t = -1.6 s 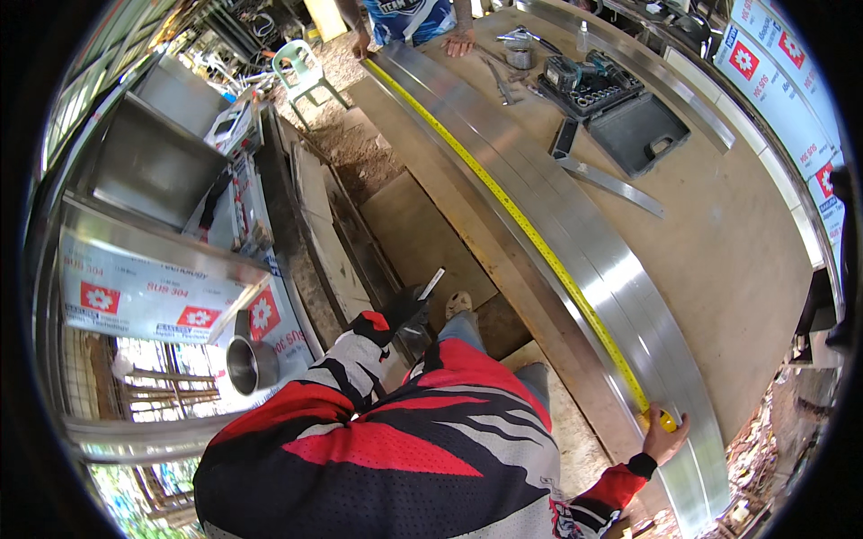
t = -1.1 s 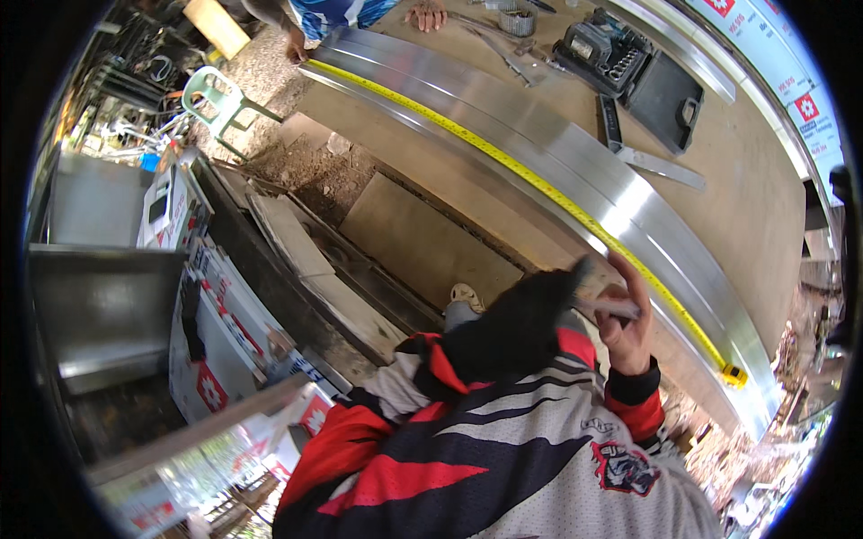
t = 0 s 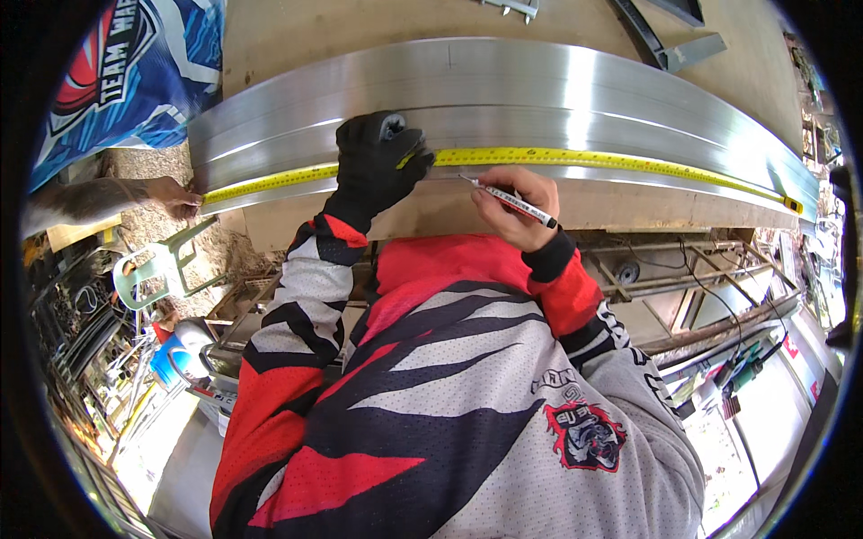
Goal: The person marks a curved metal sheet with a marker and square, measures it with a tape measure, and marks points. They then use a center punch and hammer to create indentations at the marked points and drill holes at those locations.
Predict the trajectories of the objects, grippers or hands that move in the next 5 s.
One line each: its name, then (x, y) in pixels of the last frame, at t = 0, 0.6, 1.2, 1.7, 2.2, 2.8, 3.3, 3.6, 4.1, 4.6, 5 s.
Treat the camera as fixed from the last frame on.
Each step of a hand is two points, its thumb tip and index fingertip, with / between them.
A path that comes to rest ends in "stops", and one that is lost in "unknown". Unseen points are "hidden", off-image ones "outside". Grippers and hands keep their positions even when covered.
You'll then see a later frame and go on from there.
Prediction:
yellow tape measure: (792, 205) (765, 188) (762, 185) (761, 184) (760, 182) (757, 181) (816, 225) (823, 244) (819, 233) (798, 207) (796, 205)
white marker pen: (515, 203) (515, 204) (517, 199) (522, 199) (527, 198) (527, 197) (635, 239) (710, 271) (761, 269) (772, 209) (766, 203)
left hand: (425, 158)/(416, 138) (439, 153)/(422, 142) (441, 151)/(424, 141) (442, 151)/(424, 140) (443, 150)/(427, 139) (445, 149)/(428, 136) (423, 141)/(416, 129) (499, 134)/(489, 114) (675, 166)/(673, 139) (742, 184)/(742, 174) (736, 186)/(738, 179)
right hand: (479, 196)/(484, 183) (483, 185)/(494, 187) (482, 183)/(495, 184) (488, 181)/(499, 184) (492, 178)/(502, 183) (492, 177)/(505, 178) (619, 208)/(622, 189) (719, 241)/(721, 219) (759, 244)/(768, 239) (765, 196)/(771, 188) (754, 194)/(765, 186)

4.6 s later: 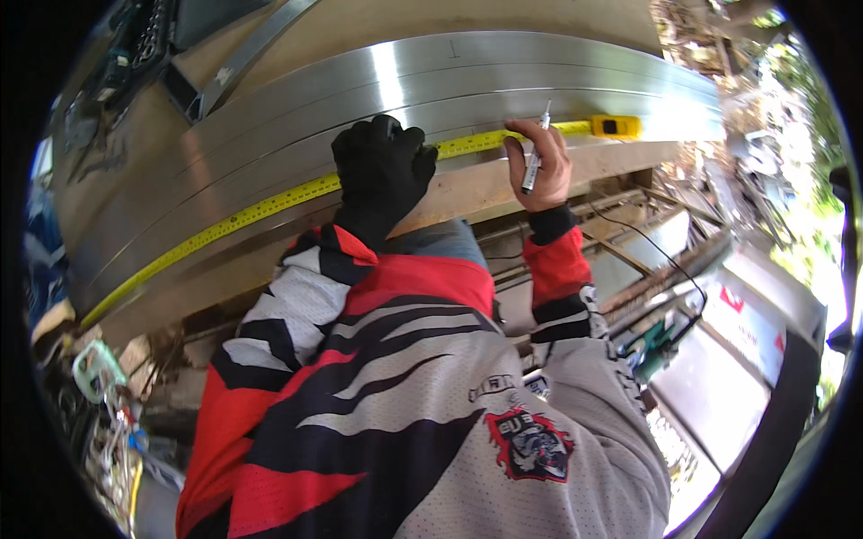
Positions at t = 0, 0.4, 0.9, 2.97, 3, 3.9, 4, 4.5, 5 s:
white marker pen: (534, 156) (528, 150) (535, 156) (528, 183) (529, 183) (533, 180) (529, 180) (540, 172) (533, 179)
right hand: (512, 141)/(514, 122) (498, 147)/(505, 126) (501, 151)/(511, 133) (488, 172)/(503, 169) (489, 172)/(504, 169) (492, 166)/(507, 165) stops

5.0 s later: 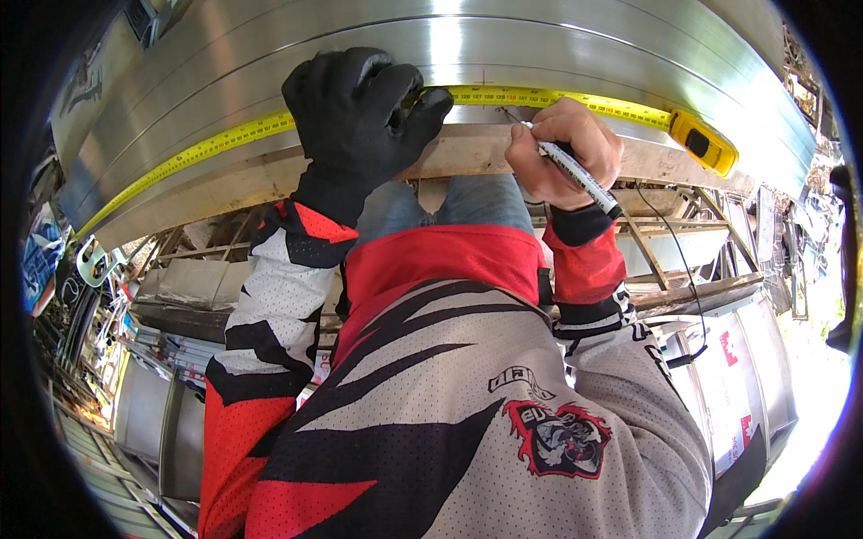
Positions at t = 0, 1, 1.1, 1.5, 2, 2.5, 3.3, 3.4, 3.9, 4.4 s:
yellow tape measure: (704, 144) (703, 143) (703, 142) (702, 143) (703, 144) (703, 143) (647, 109) (639, 111) (701, 138) (812, 205)
white marker pen: (572, 168) (574, 170) (573, 171) (582, 169) (579, 169) (581, 169) (666, 131) (666, 131) (733, 163) (801, 205)
left hand: (436, 100)/(410, 79) (440, 102)/(411, 82) (439, 99)/(412, 75) (440, 91)/(409, 79) (438, 93)/(409, 78) (442, 97)/(408, 82) (379, 85)/(359, 77) (380, 86)/(361, 80) (361, 96)/(341, 74) (697, 136)/(706, 111)
right hand: (522, 129)/(544, 137) (525, 126)/(545, 134) (524, 125)/(544, 131) (533, 126)/(553, 133) (529, 124)/(551, 134) (535, 125)/(555, 132) (639, 109)/(678, 111) (643, 106)/(675, 108) (706, 147)/(737, 142) (792, 185)/(806, 191)

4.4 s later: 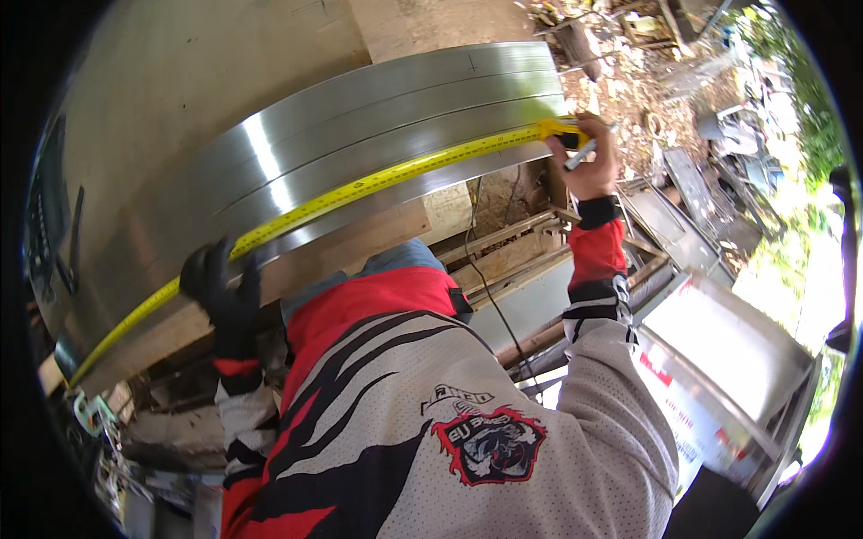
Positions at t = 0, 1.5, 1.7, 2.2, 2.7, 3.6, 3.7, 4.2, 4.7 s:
yellow tape measure: (566, 135) (596, 123) (597, 122) (598, 119) (594, 129) (593, 126) (584, 125) (553, 133) (546, 130)
white marker pen: (587, 150) (620, 136) (619, 133) (622, 141) (619, 155) (616, 140) (606, 138) (575, 135) (565, 120)
left hand: (251, 254)/(225, 238) (355, 212)/(355, 188) (372, 210)/(366, 186) (365, 197)/(356, 176) (361, 197)/(353, 186) (370, 196)/(365, 177) (371, 196)/(366, 177) (360, 195)/(359, 176) (352, 191)/(355, 174)
right hand: (550, 139)/(579, 123) (589, 126)/(610, 110) (588, 123)/(609, 106) (588, 128)/(614, 114) (581, 144)/(614, 128) (579, 130)/(607, 108) (572, 132)/(595, 106) (535, 151)/(558, 106) (526, 134)/(564, 104)

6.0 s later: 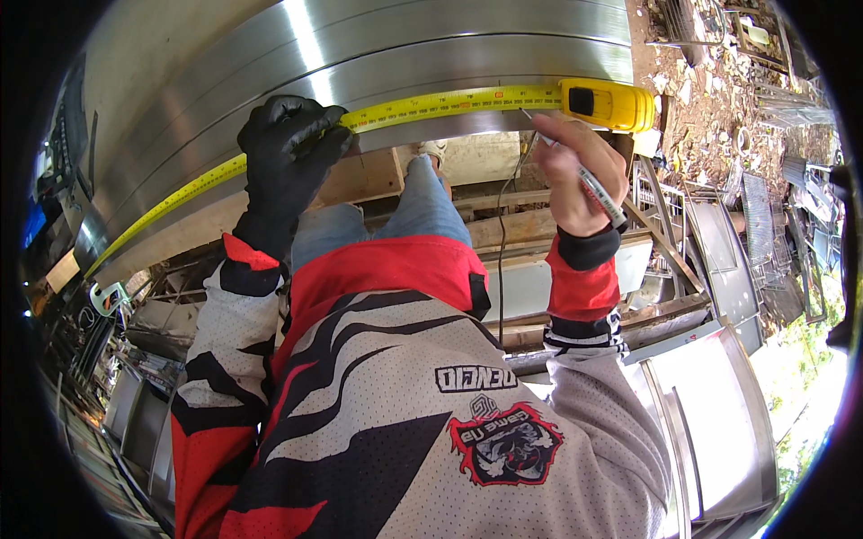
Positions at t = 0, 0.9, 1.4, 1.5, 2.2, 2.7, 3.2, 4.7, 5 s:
white marker pen: (588, 181) (562, 172) (566, 173) (566, 173) (562, 172) (564, 174) (568, 176) stops
right hand: (538, 149)/(544, 105) (519, 134)/(535, 142) (525, 132)/(542, 141) (523, 132)/(541, 141) (525, 129)/(542, 139) (526, 128)/(544, 138) (530, 132)/(546, 140) (531, 127)/(549, 137) (535, 127)/(551, 136)

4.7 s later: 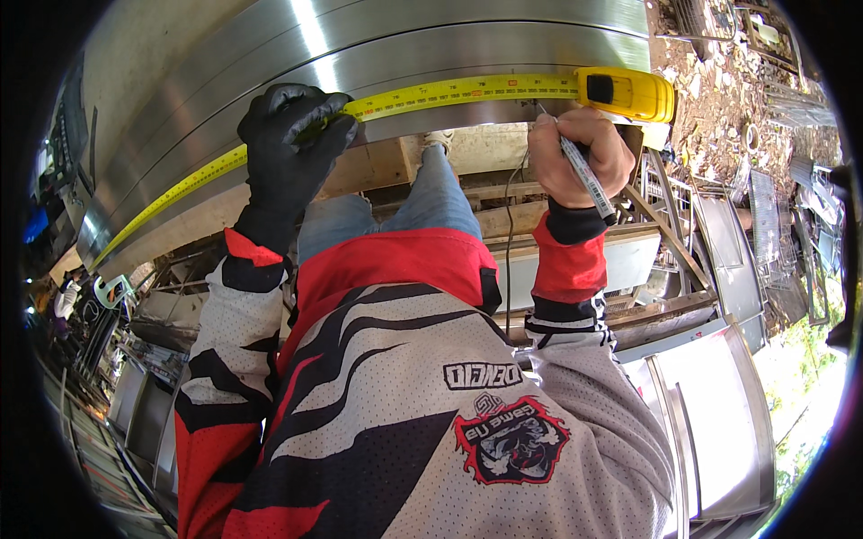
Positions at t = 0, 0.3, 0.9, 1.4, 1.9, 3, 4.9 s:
yellow tape measure: (626, 94) (625, 93) (605, 83) (672, 151) (257, 196) (105, 236) (60, 274)
white marker pen: (580, 168) (586, 170) hidden hidden hidden (93, 242) hidden
left hand: (344, 123)/(337, 102) (347, 122)/(340, 100) (361, 107)/(324, 74) (136, 223)/(142, 199) (131, 253)/(131, 243) (193, 277)/(195, 270) (92, 300)/(87, 295)
right hand: (545, 118)/(563, 129) (548, 118)/(566, 128) (582, 77)/(616, 47) (649, 46)/(688, 39) (274, 147)/(280, 108) (97, 251)/(89, 235) (86, 295)/(86, 276)

